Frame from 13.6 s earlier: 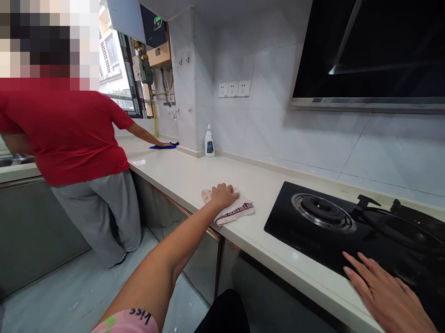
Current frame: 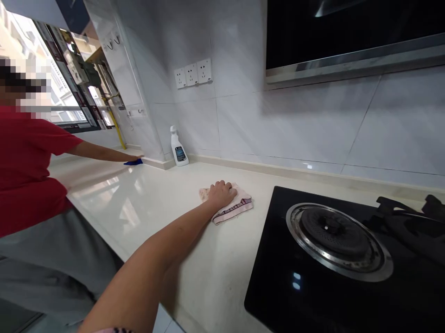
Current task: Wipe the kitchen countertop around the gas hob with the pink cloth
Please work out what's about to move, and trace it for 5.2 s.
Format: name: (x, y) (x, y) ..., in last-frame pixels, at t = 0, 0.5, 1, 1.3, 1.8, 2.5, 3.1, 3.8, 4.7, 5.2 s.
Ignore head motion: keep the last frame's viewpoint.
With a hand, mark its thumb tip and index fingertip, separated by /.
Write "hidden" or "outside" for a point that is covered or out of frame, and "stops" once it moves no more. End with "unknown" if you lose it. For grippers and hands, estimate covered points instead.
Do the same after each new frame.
pink cloth with purple stripe: (227, 202) (255, 214) (240, 268) (264, 276) (296, 289) (309, 319) outside (266, 235) (311, 197) (287, 203)
left hand: (234, 189)/(231, 189) (264, 201)/(259, 201) (253, 246)/(250, 244) (283, 249)/(280, 242) (274, 242)/(272, 234) (269, 276)/(266, 241) (269, 327)/(268, 279) outside/(267, 275) outside/(277, 298) outside/(277, 298)

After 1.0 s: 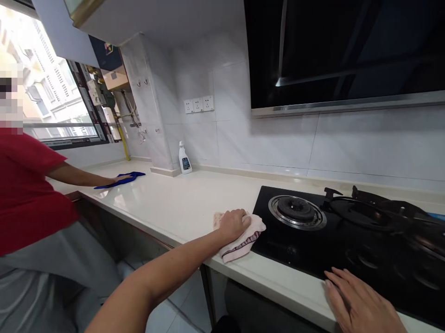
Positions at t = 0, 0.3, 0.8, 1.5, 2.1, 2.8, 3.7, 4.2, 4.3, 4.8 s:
pink cloth with purple stripe: (239, 233) (254, 231) (274, 240) (279, 250) (321, 259) (256, 214) (289, 193) (271, 196) (267, 198) (260, 221)
left hand: (247, 218)/(245, 219) (264, 213)/(263, 212) (260, 213)/(259, 212) (257, 230)/(255, 215) (257, 251)/(257, 233) (254, 258)/(256, 230) (262, 272)/(262, 241) (258, 264)/(261, 240) (257, 262)/(260, 239) (253, 248)/(252, 239)
right hand: (333, 298)/(323, 279) (328, 289)/(325, 274) (324, 285)/(319, 268) (267, 242)/(266, 228) (301, 252)/(302, 235) (246, 211)/(245, 204) (282, 188)/(292, 185) (258, 193)/(264, 187) (255, 197)/(259, 190) (249, 223)/(248, 211)

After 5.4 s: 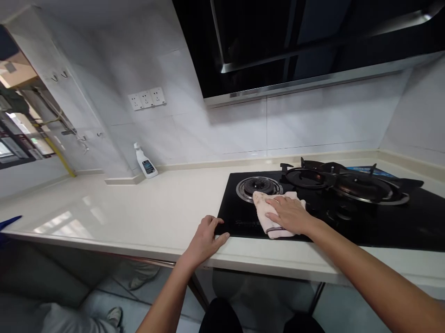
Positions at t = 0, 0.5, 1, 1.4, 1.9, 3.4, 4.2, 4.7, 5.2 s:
pink cloth with purple stripe: (278, 214) (244, 231) (275, 235) (309, 245) (353, 249) hidden (257, 245) (324, 257) (360, 252)
right hand: (267, 213)/(266, 202) (227, 236)/(229, 216) (263, 236)/(260, 219) (296, 239)/(293, 225) (347, 241)/(342, 231) unknown

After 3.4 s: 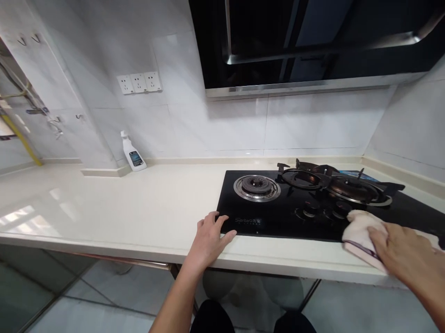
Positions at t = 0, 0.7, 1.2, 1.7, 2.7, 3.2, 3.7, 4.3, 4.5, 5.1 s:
pink cloth with purple stripe: hidden (259, 243) (324, 254) (357, 249) (271, 254) (273, 256) (284, 257) (327, 262) (326, 261) (306, 261)

